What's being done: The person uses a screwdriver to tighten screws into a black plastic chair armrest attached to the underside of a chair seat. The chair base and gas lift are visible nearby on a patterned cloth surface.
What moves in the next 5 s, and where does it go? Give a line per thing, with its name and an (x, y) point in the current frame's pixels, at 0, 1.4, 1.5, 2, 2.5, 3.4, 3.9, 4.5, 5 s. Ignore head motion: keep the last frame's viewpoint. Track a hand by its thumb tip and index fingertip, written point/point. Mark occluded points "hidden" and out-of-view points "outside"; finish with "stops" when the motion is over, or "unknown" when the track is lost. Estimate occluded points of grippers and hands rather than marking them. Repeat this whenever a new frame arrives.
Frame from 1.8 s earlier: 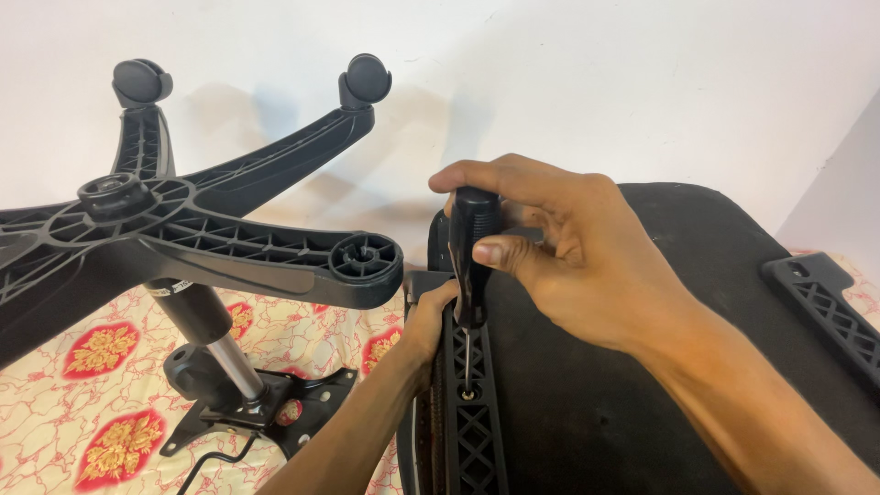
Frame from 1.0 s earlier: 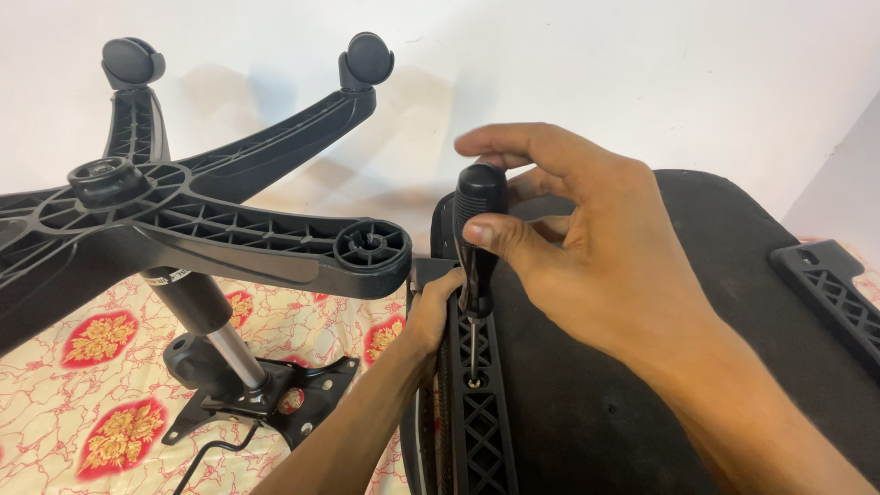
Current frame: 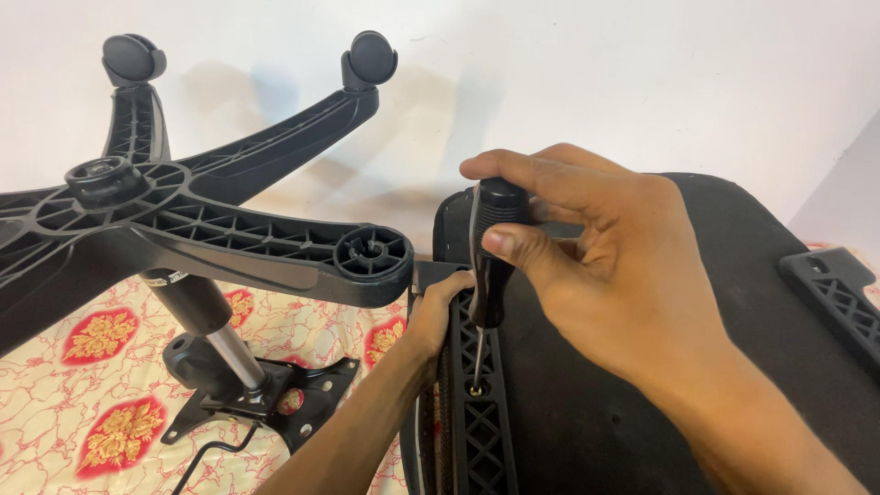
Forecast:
right hand: (488, 241)/(465, 176) (465, 239)/(465, 166) (477, 233)/(474, 161) (468, 243)/(461, 163) (477, 230)/(478, 152) (489, 217)/(483, 152) (471, 223)/(491, 164) (496, 215)/(485, 164) (505, 219)/(482, 146)

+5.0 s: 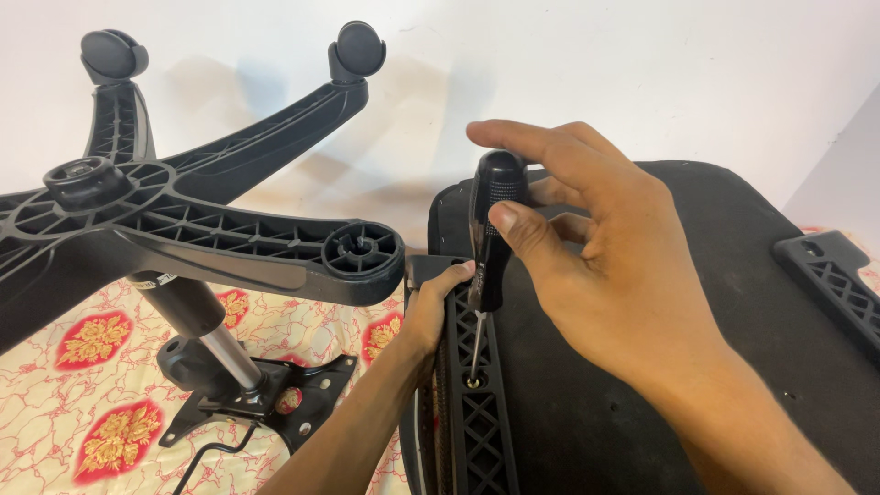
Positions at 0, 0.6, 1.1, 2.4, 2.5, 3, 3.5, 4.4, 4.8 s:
right hand: (498, 212)/(473, 138) (474, 221)/(483, 163) (467, 224)/(486, 160) (467, 230)/(472, 159) (482, 222)/(471, 148) (458, 230)/(469, 153) (467, 226)/(462, 149) (480, 213)/(498, 155) (505, 211)/(494, 142)

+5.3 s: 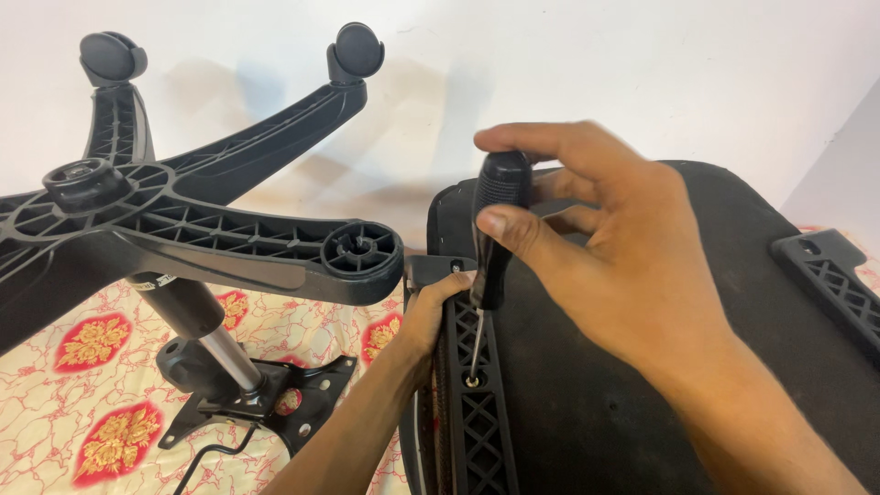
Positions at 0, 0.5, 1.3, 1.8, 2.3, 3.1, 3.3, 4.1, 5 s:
right hand: (484, 222)/(489, 143) (468, 223)/(481, 154) (458, 216)/(461, 151) (449, 221)/(452, 149) (489, 206)/(463, 132) (485, 213)/(460, 135) (464, 220)/(461, 152) (487, 189)/(482, 141) (500, 197)/(486, 133)

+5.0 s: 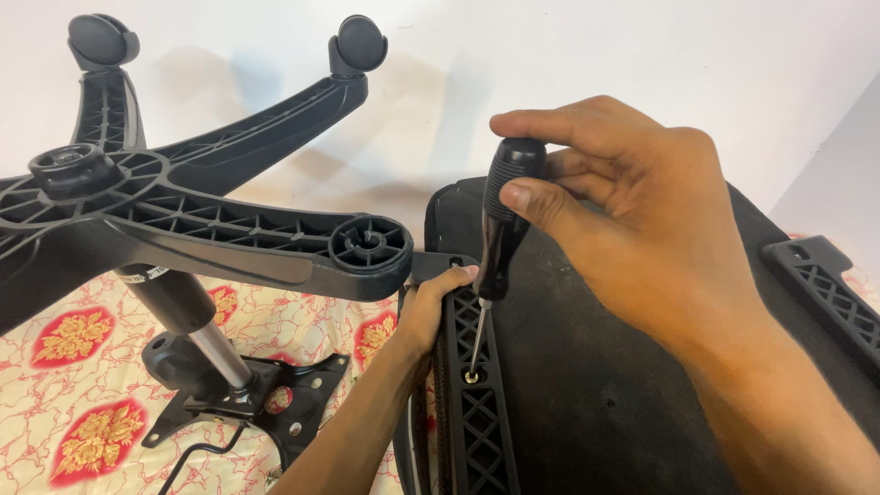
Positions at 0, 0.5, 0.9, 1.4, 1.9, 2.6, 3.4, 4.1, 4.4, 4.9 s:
black-handled screwdriver: (499, 252) (496, 258) (479, 260) (484, 256) (486, 259) (488, 256) (490, 253) stops
right hand: (509, 197)/(495, 131) (483, 203)/(495, 138) (460, 222)/(474, 140) (477, 213)/(475, 143) (480, 201)/(480, 142) (483, 211)/(480, 144) (492, 208)/(477, 126) (490, 217)/(474, 141) (484, 214)/(477, 130) (484, 214)/(506, 117)

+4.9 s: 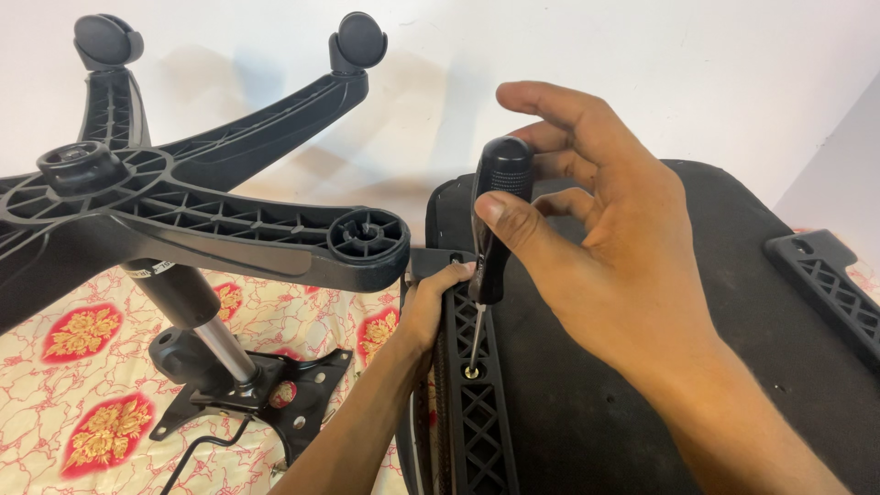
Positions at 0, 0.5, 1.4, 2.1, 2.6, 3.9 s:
right hand: (481, 208)/(503, 111) (466, 222)/(494, 137) (479, 219)/(496, 133) (460, 240)/(483, 142) (447, 248)/(478, 145) (469, 231)/(470, 151)

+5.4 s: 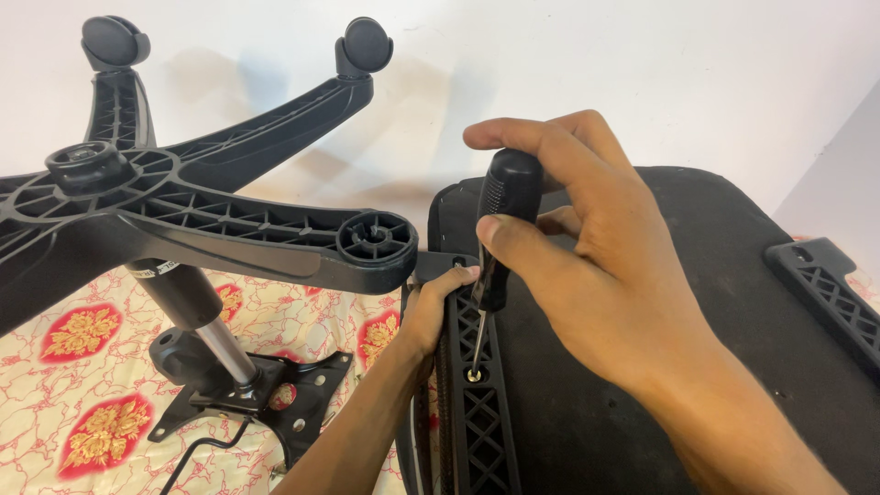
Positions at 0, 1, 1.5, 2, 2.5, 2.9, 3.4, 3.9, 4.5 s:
right hand: (482, 229)/(466, 143) (470, 197)/(483, 136) (488, 204)/(494, 142) (497, 215)/(483, 135) (475, 236)/(485, 130) (473, 240)/(488, 129) (478, 238)/(481, 136) (459, 261)/(470, 147) (460, 260)/(475, 145)

